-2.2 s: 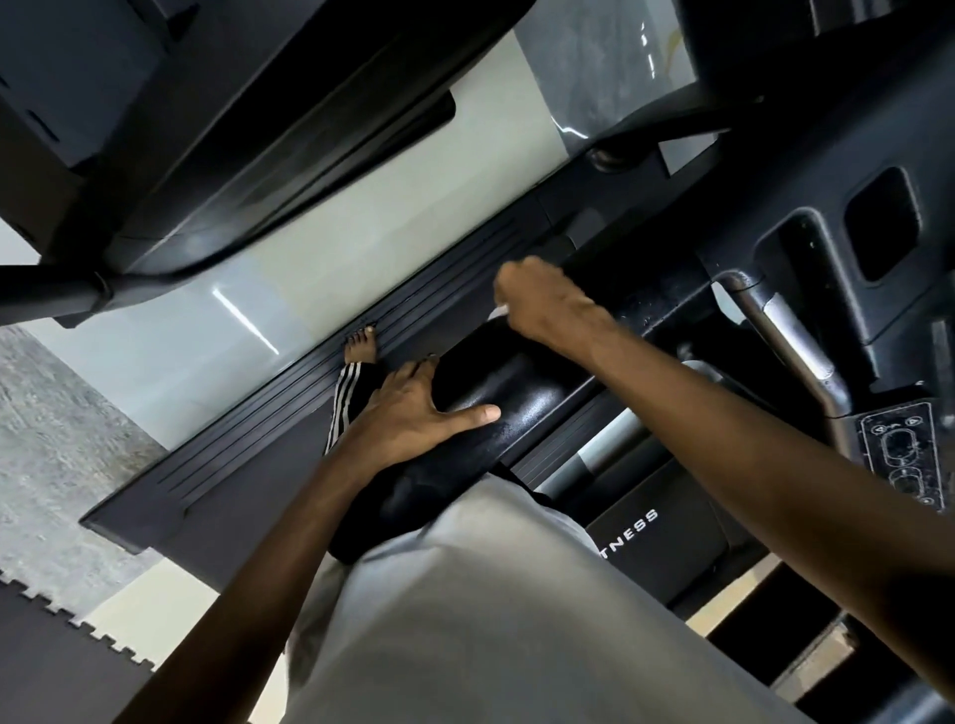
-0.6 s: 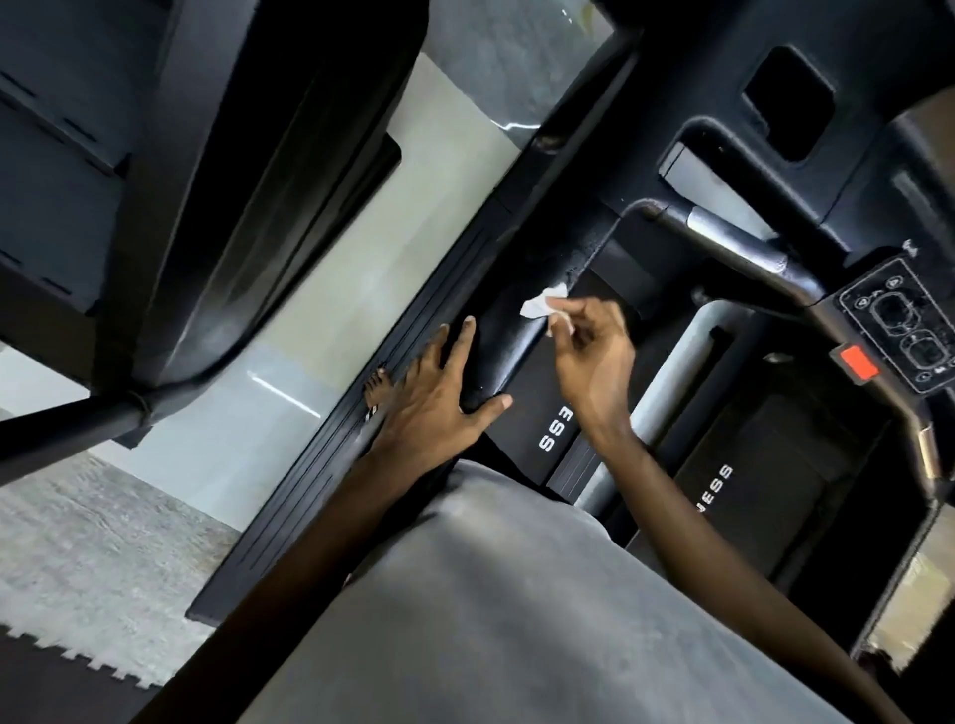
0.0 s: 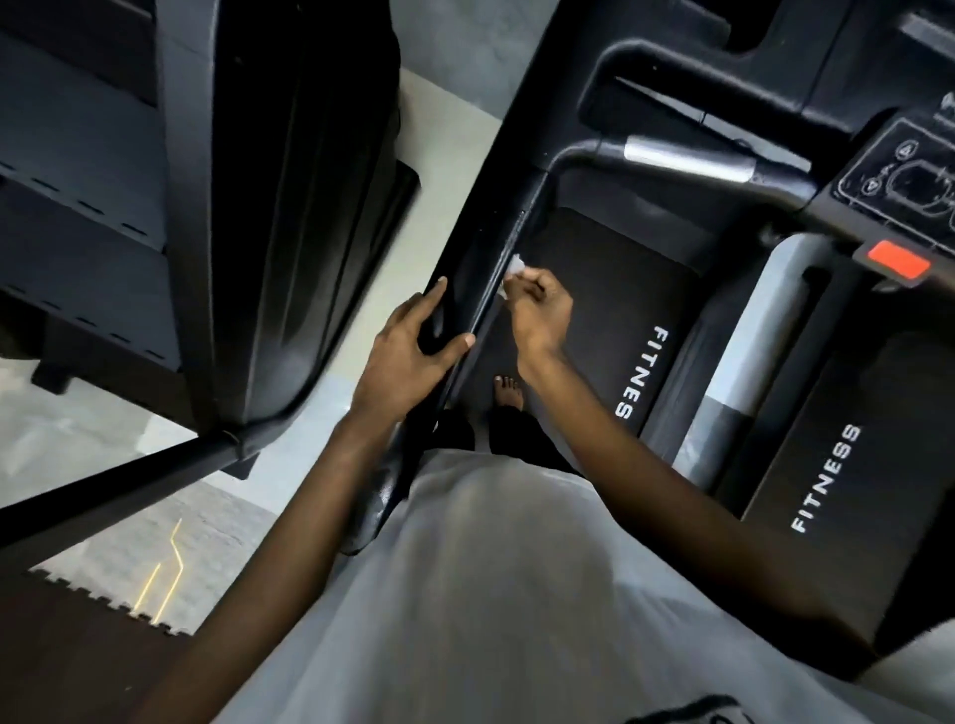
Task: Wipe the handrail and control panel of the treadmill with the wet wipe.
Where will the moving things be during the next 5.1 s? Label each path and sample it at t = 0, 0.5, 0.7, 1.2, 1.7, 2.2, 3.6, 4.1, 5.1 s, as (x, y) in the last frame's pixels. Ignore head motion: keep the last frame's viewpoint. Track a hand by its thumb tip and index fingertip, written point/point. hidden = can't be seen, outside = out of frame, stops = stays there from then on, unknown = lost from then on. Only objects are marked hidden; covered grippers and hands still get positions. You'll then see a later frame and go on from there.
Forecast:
white wet wipe: (513, 270) (501, 282) (511, 257) (515, 240) (516, 227) (542, 211) (495, 217) (485, 197) hidden
left hand: (471, 339)/(441, 276) (482, 326)/(437, 273) (488, 322)/(441, 274) (496, 316)/(443, 276) (510, 294)/(467, 250) (513, 294)/(471, 248) (482, 309)/(432, 268) (478, 305)/(440, 280) (444, 296)/(430, 292)
right hand: (507, 279)/(509, 278) (502, 290)/(500, 287) (514, 264)/(513, 259) (525, 256)/(520, 248) (532, 229)/(525, 217) (543, 216)/(543, 210) (522, 225)/(496, 211) (507, 198)/(489, 190) (435, 223)/(427, 215)

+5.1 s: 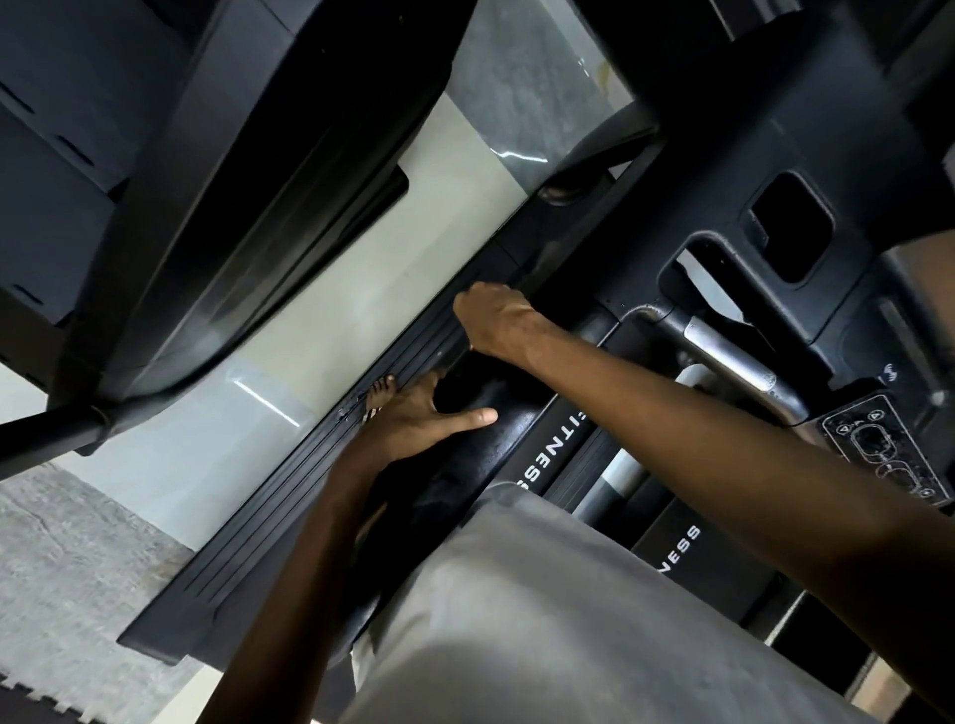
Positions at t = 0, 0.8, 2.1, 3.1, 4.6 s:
white wet wipe: hidden (587, 316) (528, 281) (661, 266) (718, 221)
left hand: (494, 412)/(455, 376) (537, 384)/(508, 323) (570, 360)/(524, 337) (596, 352)/(570, 283) (667, 278)/(625, 229)
right hand: (489, 317)/(476, 299) (609, 319)/(594, 300) (533, 272)/(548, 262) (672, 284)/(661, 259) (710, 249)/(736, 208)

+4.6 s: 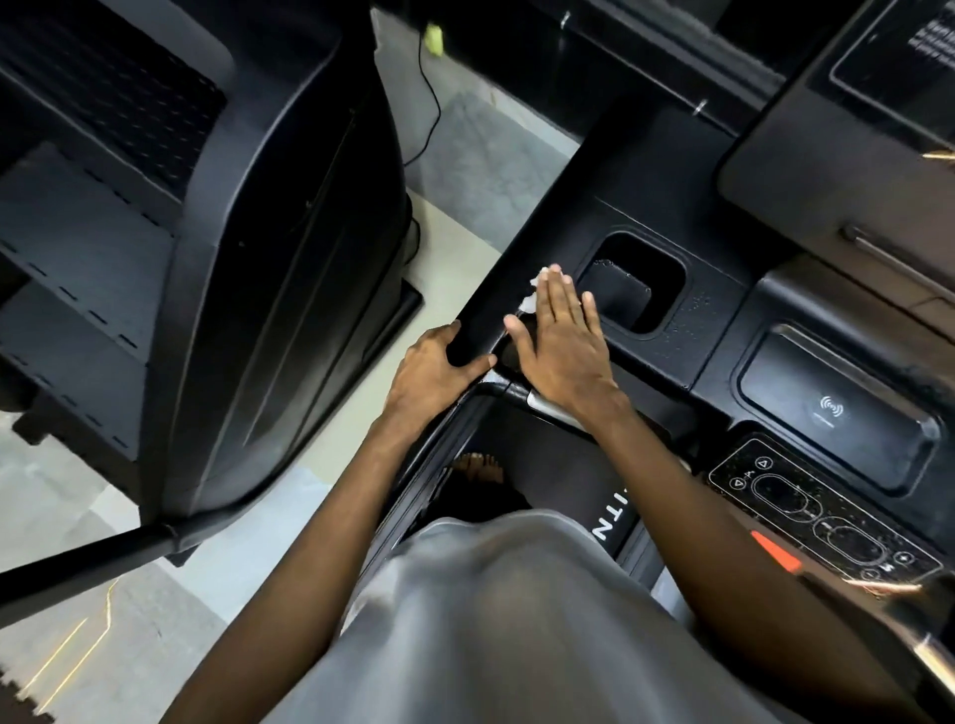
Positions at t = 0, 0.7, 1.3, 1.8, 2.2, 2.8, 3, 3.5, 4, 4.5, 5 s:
white wet wipe: (531, 296) (647, 329) (672, 279) (701, 267) (632, 233) (588, 188) (522, 218) (525, 245) (556, 185) (597, 272) (604, 295)
left hand: (493, 355)/(461, 319) (518, 323)/(513, 280) (527, 313)/(515, 273) (530, 312)/(517, 273) (528, 313)/(512, 273) (506, 324)/(475, 293) (497, 327)/(477, 304) (490, 332)/(471, 297) (499, 324)/(477, 281) (543, 306)/(539, 262) (547, 309)/(543, 264)
right hand: (521, 322)/(555, 279) (620, 345)/(677, 320) (642, 291)/(704, 275) (662, 273)/(727, 266) (594, 249)/(646, 221) (547, 228)/(591, 190) (492, 257)/(525, 216) (506, 288)/(539, 243) (531, 217)/(575, 186) (609, 277)/(599, 269) (608, 280)/(602, 288)

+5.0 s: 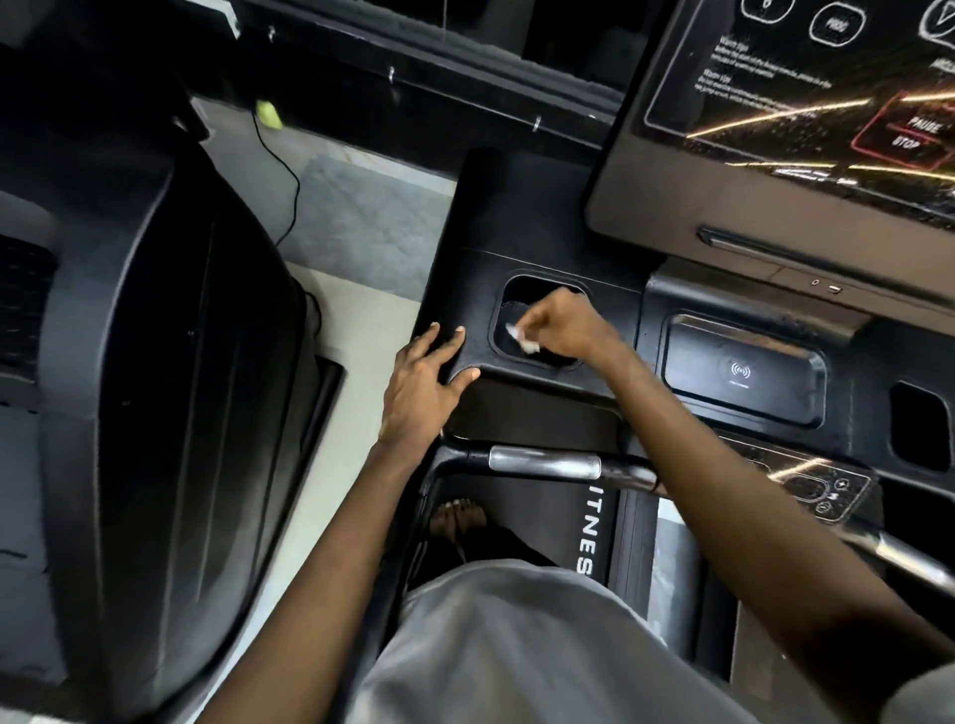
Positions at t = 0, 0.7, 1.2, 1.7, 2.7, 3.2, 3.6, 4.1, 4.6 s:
white wet wipe: (522, 337) (518, 343) (515, 348) (555, 366) outside outside outside outside outside
left hand: (476, 370)/(457, 328) (476, 370)/(457, 328) (475, 372)/(458, 331) (478, 372)/(459, 333) (897, 421)/(937, 394) outside outside outside outside
right hand: (521, 323)/(518, 331) (553, 339)/(552, 348) (520, 351)/(507, 359) (565, 379)/(560, 374) outside outside outside outside outside

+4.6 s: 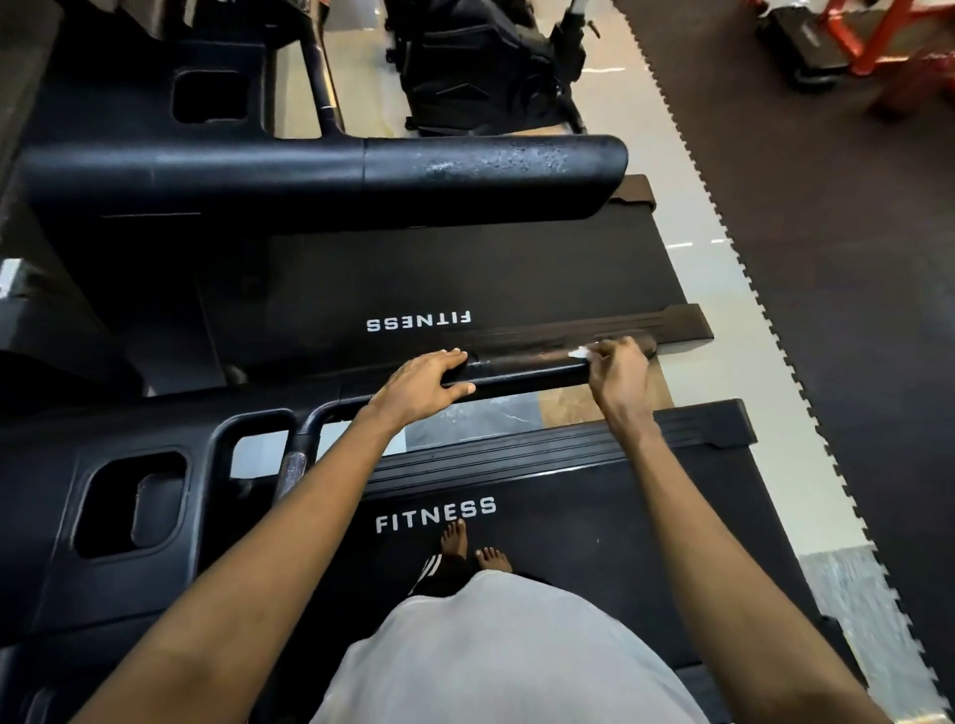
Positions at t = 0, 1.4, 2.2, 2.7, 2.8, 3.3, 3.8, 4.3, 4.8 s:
white wet wipe: (580, 352) (604, 341) (599, 382) (658, 355) (658, 350) (631, 337) (633, 337) (617, 326) (626, 317)
left hand: (473, 388)/(463, 350) (539, 376)/(539, 339) (584, 371)/(583, 339) (614, 368)/(601, 336) (619, 366)/(604, 334) (618, 366)/(597, 330) (604, 363)/(589, 329) (600, 359)/(588, 320) (605, 352)/(586, 329)
right hand: (593, 355)/(588, 358) (620, 348)/(612, 347) (600, 378)/(600, 377) (658, 364)/(657, 360) (658, 362)/(658, 356) (642, 344)/(632, 347) (651, 339)/(636, 337) (636, 325)/(620, 326) (636, 319)/(628, 317)

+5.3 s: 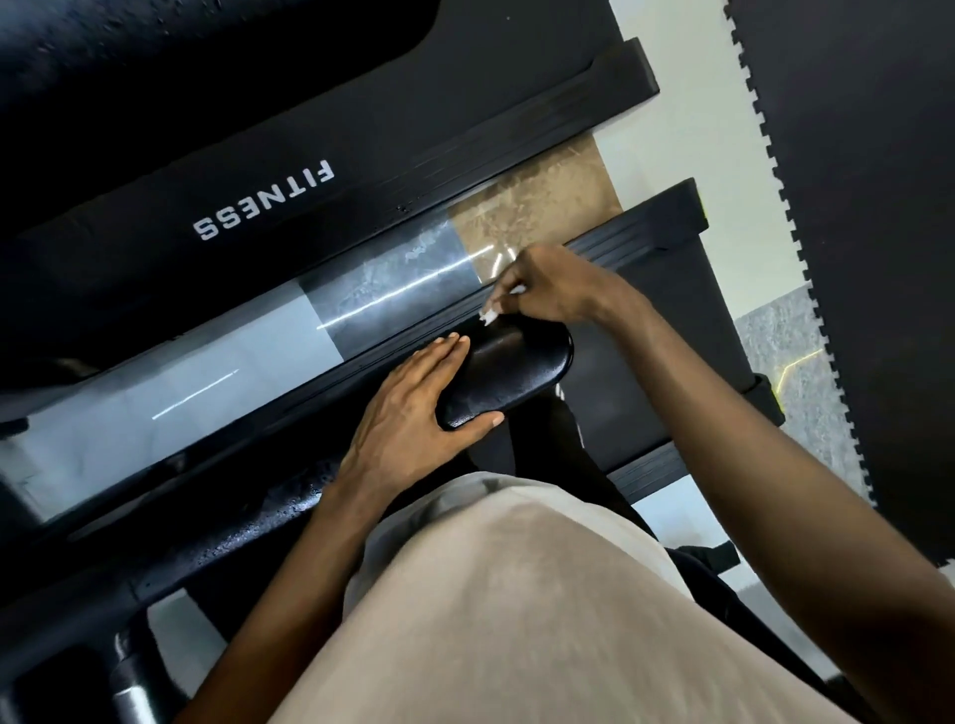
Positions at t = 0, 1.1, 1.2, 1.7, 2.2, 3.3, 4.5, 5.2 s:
white wet wipe: (489, 313) (441, 336) (439, 337) (470, 337) (521, 348) (449, 413) (485, 415) (443, 419)
left hand: (497, 415)/(463, 339) (408, 387)/(408, 369) (404, 390)/(404, 373) (408, 387)/(407, 373) (444, 454)/(395, 382) (409, 474)/(384, 412) (413, 485)/(388, 414) (355, 517)/(320, 456)
right hand: (500, 303)/(486, 308) (459, 334)/(465, 347) (460, 332)/(456, 344) (506, 337)/(475, 327) (522, 413)/(519, 342) (461, 428)/(445, 405) (482, 414)/(491, 415) (460, 428)/(446, 408)

